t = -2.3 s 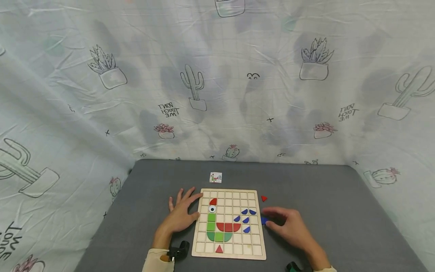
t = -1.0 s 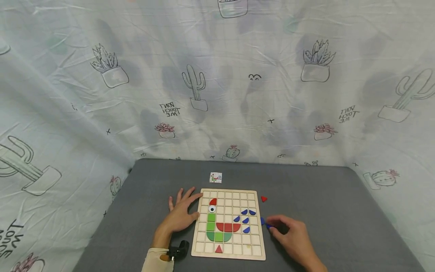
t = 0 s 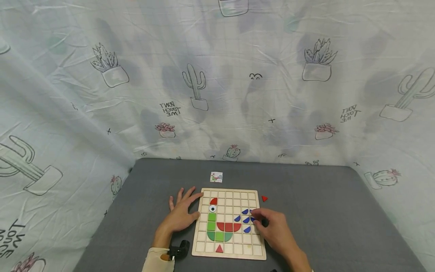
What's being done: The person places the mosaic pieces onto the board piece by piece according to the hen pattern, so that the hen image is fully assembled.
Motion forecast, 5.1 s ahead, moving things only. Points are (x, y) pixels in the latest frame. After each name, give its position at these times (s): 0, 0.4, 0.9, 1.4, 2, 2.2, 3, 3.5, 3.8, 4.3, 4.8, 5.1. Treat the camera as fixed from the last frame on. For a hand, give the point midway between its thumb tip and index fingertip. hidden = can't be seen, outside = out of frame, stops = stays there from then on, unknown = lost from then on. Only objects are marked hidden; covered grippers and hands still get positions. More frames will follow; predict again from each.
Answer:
blue semicircle piece: hidden hidden hidden hidden (270, 227) hidden hidden hidden hidden hidden (297, 250) (299, 253)
right hand: (251, 221) (250, 222) (258, 219) (261, 222) (268, 228) (264, 227) (281, 237) (282, 246) (283, 245) (291, 244) (296, 255) (297, 255)

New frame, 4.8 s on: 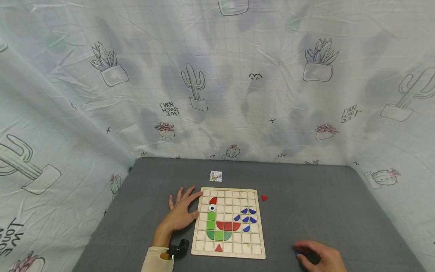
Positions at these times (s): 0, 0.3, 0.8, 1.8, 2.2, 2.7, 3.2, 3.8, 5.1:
blue semicircle piece: (296, 250) (298, 252) (286, 240) (254, 225) (254, 228) stops
right hand: (295, 255) (296, 255) (284, 242) (252, 228) (251, 230) (253, 227) (267, 202) (263, 200) (263, 204)

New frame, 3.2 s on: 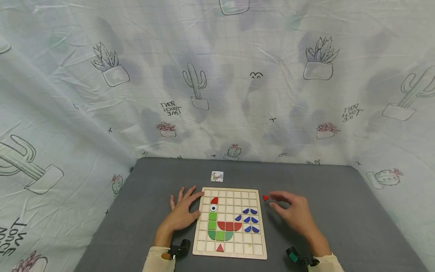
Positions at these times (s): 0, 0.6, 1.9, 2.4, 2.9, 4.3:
red triangle piece: (266, 198) (265, 199) (268, 205) (252, 206) (227, 205) (204, 208)
right hand: (269, 202) (265, 200) (264, 204) (249, 204) (223, 205) (197, 208)

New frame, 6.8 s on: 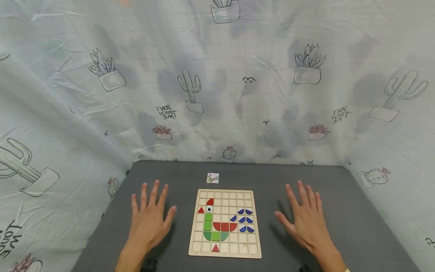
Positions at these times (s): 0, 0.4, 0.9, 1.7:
red triangle piece: (201, 211) (201, 211) (201, 211) (207, 196)
red triangle piece: (215, 249) (215, 249) (215, 249) (224, 241)
round white eye piece: (209, 209) (209, 209) (209, 209) (215, 197)
red quarter-circle piece: (210, 202) (210, 202) (210, 202) (216, 189)
red quarter-circle piece: (217, 226) (217, 226) (217, 226) (223, 217)
red square piece: (225, 227) (225, 227) (225, 227) (230, 219)
light green square piece: (209, 218) (209, 218) (209, 218) (215, 205)
light green square piece: (208, 227) (208, 227) (208, 227) (215, 215)
light green square piece: (216, 236) (216, 236) (216, 236) (223, 228)
green quarter-circle piece: (207, 236) (207, 236) (207, 236) (215, 225)
green quarter-circle piece: (224, 236) (224, 236) (224, 236) (231, 229)
left hand: (167, 198) (169, 205) (171, 213) (203, 209)
right hand: (280, 201) (283, 206) (281, 211) (251, 234)

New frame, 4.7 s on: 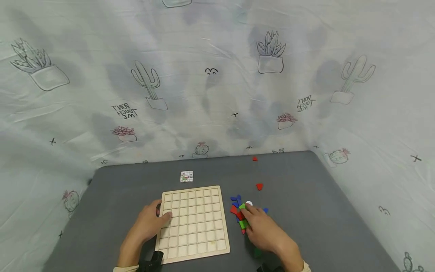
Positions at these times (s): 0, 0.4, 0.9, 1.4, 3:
right hand: (243, 219) (240, 223) (238, 215) (246, 195) (255, 254)

